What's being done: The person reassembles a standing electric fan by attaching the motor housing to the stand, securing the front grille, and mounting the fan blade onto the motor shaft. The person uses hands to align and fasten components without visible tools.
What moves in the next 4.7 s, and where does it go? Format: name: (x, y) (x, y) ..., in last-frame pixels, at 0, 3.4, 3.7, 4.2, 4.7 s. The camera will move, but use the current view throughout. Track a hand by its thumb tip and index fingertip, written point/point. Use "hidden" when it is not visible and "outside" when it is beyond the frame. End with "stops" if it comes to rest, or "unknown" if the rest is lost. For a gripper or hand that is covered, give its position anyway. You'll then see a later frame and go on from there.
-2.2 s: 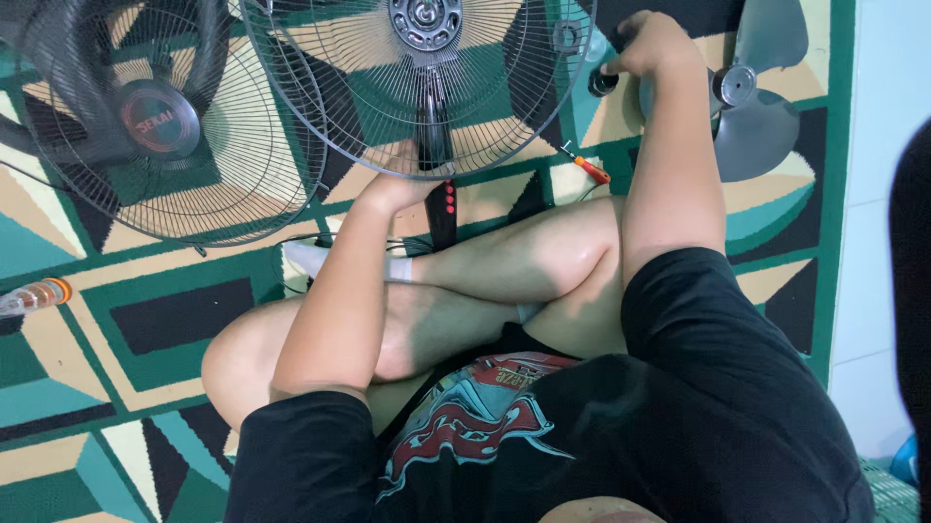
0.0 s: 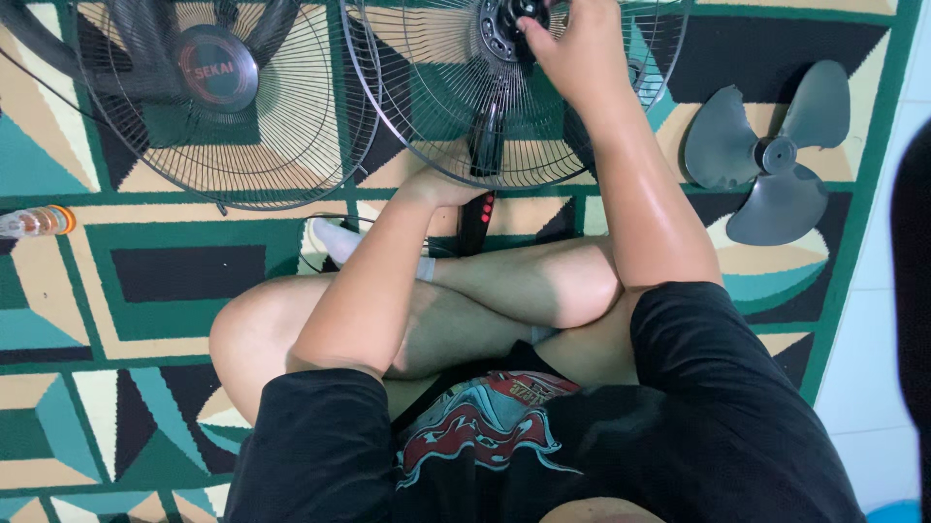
small black blade cap: (525, 15) hidden (709, 57) (693, 57) (676, 58)
left hand: (502, 178)/(490, 144) (500, 180)/(482, 137) (499, 180)/(489, 148) (498, 185)/(474, 132) (495, 173)/(473, 138)

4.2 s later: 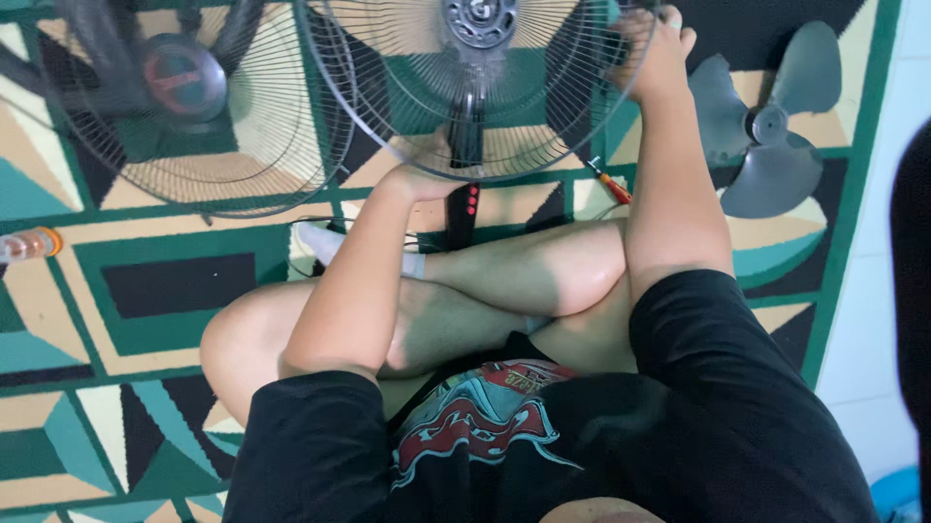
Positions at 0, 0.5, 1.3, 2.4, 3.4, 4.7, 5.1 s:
standing fan with rear wire grille: (477, 51) (480, 44) (474, 50) (477, 52) (480, 40) (513, 51) (517, 51)
black grille lock nut: hidden outside (482, 3) (487, 6) outside (520, 4) (518, 8)
left hand: (482, 174)/(454, 123) (477, 163)/(453, 128) (476, 165)/(447, 131) (480, 168)/(446, 129) (469, 204)/(450, 178) (536, 36)/outside (535, 38)/outside
right hand: (614, 73)/(622, 27) outside (482, 32)/outside (485, 39)/outside (484, 30)/outside (490, 176)/(518, 119) (507, 187)/(518, 120)

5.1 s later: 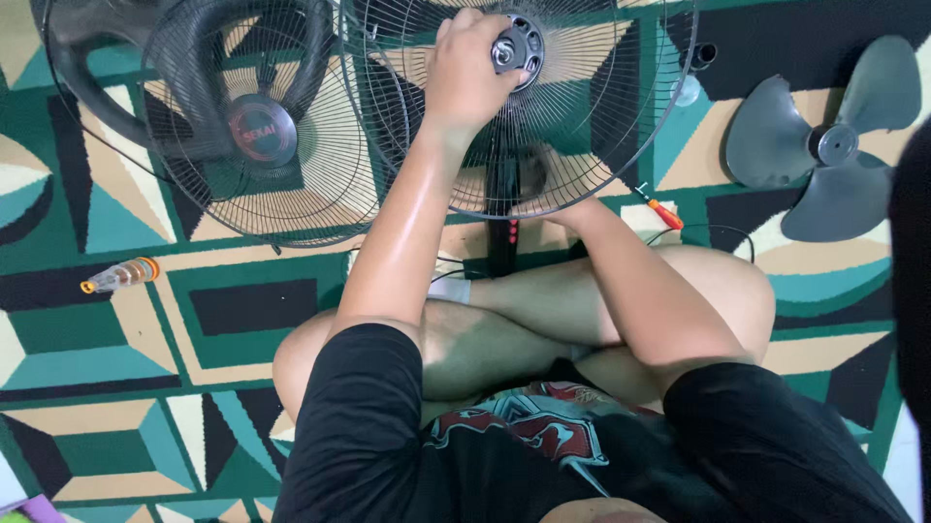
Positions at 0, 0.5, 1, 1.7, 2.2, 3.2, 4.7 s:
standing fan with rear wire grille: (511, 90) (508, 93) (514, 93) (519, 97) (501, 100) (496, 82) (478, 134)
black grille lock nut: (506, 52) (501, 55) (508, 56) (510, 63) (500, 101) stops
left hand: (524, 79)/(507, 23) (525, 85)/(507, 31) (526, 79)/(529, 29) (521, 80)/(526, 11) unknown
right hand: (508, 217)/(522, 152) (482, 225)/(499, 179) (486, 226)/(494, 206) (677, 68)/(686, 56) (651, 83)/(658, 59) (633, 93)/(639, 77) (613, 159)/(663, 111)

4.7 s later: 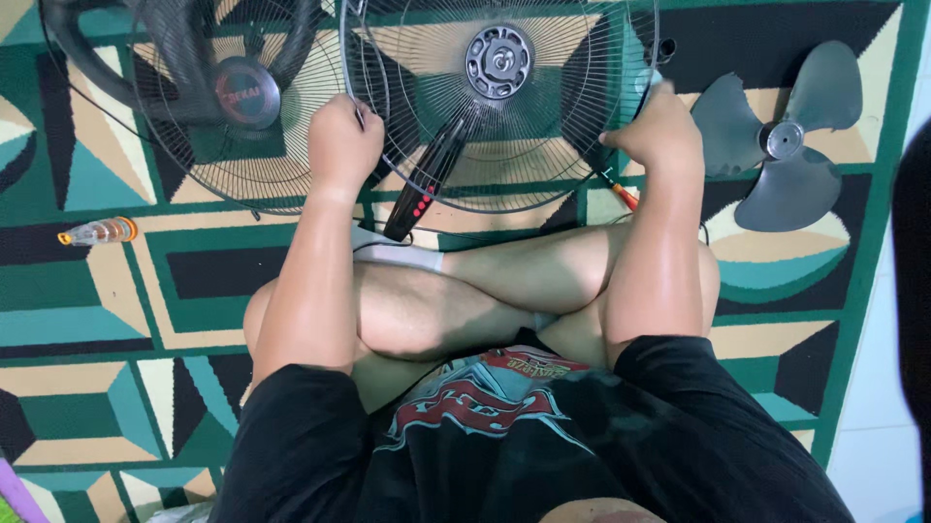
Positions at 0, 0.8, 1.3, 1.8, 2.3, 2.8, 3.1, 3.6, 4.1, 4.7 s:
black grille lock nut: (502, 60) (486, 57) stops
left hand: (368, 106)/(358, 116) (357, 101)/(347, 88) stops
right hand: (611, 130)/(660, 85) (493, 78)/(508, 32) (490, 79)/(512, 27) (488, 81)/(512, 40) (491, 92)/(521, 31) (493, 94)/(517, 47) stops

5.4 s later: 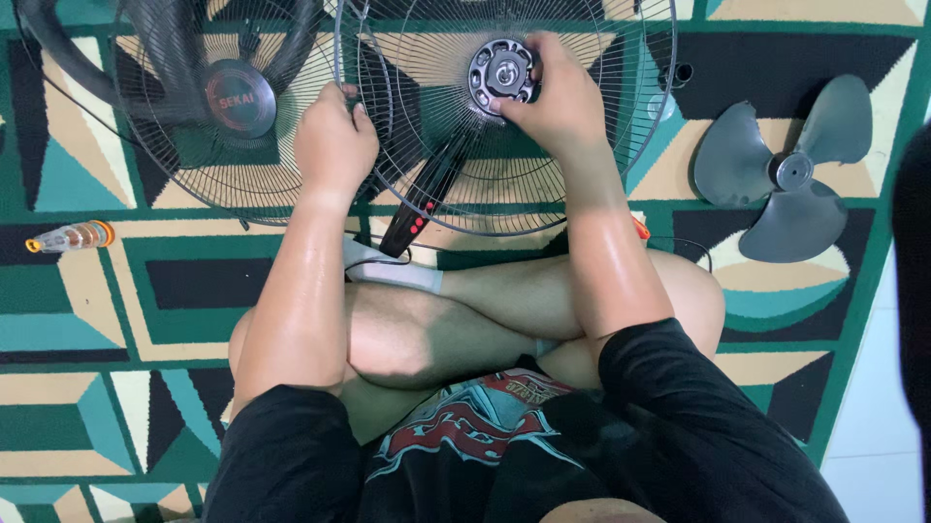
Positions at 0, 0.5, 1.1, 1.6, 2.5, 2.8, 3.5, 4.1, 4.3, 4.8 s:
right hand: (500, 104)/(528, 49) (490, 107)/(528, 53) (500, 99)/(522, 54) (493, 96)/(526, 51) (490, 100)/(520, 57) (508, 97)/(521, 48) (495, 98)/(523, 46) (483, 85)/(528, 72) (492, 101)/(522, 43) (493, 97)/(524, 58)

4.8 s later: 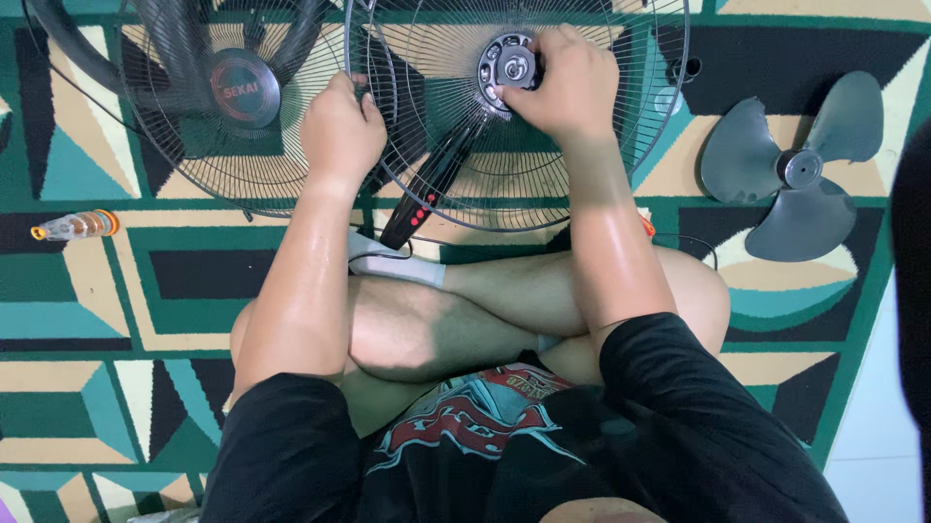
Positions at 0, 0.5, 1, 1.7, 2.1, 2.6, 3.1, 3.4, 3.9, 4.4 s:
right hand: (501, 91)/(533, 52) (492, 81)/(539, 60) (513, 93)/(516, 39) (495, 80)/(534, 46) (494, 76)/(541, 62) (489, 89)/(539, 62) (508, 103)/(537, 50) (503, 93)/(526, 44) (487, 77)/(534, 62) (512, 96)/(516, 37)

